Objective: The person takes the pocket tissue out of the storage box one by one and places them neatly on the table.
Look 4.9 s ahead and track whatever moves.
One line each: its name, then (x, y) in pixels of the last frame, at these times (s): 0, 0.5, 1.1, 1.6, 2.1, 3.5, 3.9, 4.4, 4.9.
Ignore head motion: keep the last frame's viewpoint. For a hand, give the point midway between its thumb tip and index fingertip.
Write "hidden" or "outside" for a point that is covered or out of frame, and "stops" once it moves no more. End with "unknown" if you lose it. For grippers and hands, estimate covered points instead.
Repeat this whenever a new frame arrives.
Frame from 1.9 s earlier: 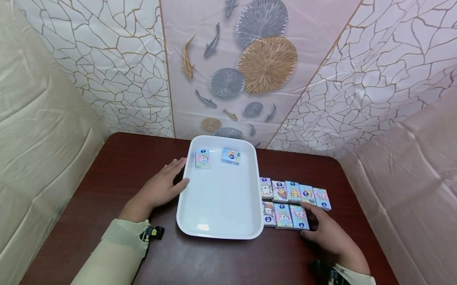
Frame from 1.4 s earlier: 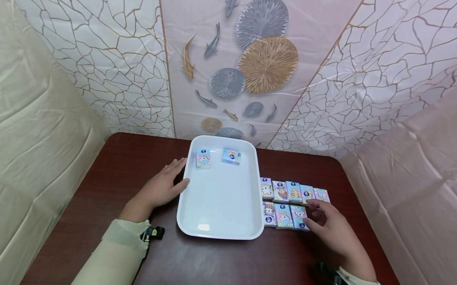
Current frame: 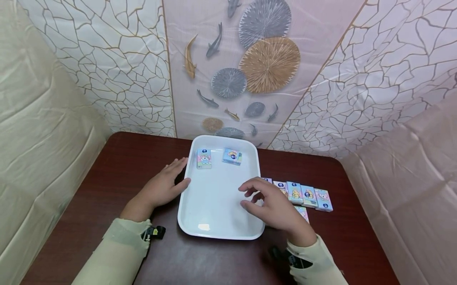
pastel pink-blue cartoon tissue pack: (204, 158) (204, 158) (204, 158) (204, 158) (204, 158) (204, 158) (205, 158) (210, 158) (221, 171)
right hand: (244, 197) (233, 186) (226, 173) (220, 161) (213, 155) (209, 157) (210, 157) (215, 158) (226, 169)

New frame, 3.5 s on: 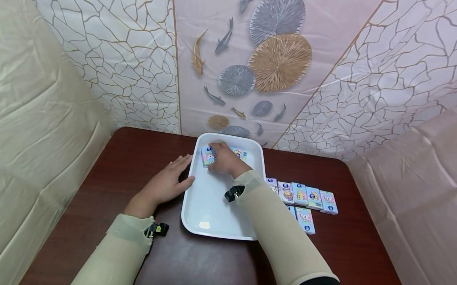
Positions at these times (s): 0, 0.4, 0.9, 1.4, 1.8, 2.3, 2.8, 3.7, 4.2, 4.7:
pastel pink-blue cartoon tissue pack: (208, 156) (209, 156) (215, 156) (226, 170) (238, 174) (256, 182) (278, 194) (297, 211) (306, 221) (317, 222)
right hand: (214, 155) (215, 155) (220, 156) (231, 168) (241, 174) (259, 181) (280, 193) (298, 210) (309, 220) (321, 220)

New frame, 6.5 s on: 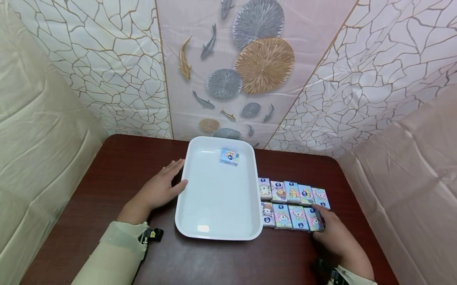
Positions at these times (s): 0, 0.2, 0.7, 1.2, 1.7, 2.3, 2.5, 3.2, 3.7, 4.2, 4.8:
right hand: (317, 217) (317, 217) (318, 207) (292, 190) (261, 169) (244, 154) (242, 150) (233, 150) (229, 154) (230, 156) (233, 152)

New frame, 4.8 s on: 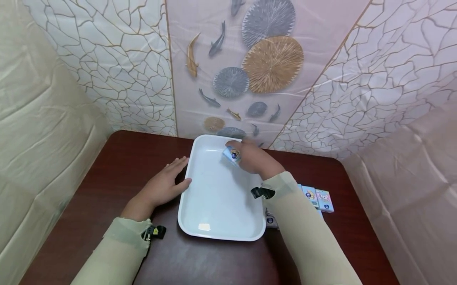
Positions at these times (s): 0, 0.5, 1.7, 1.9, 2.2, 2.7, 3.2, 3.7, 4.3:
light blue cartoon tissue pack: (232, 155) (248, 160) (305, 190) (320, 195) (330, 205) (335, 221) (334, 222) (333, 224) hidden
right hand: (238, 151) (254, 158) (309, 189) (322, 194) (335, 203) (339, 218) (337, 220) (336, 222) unknown

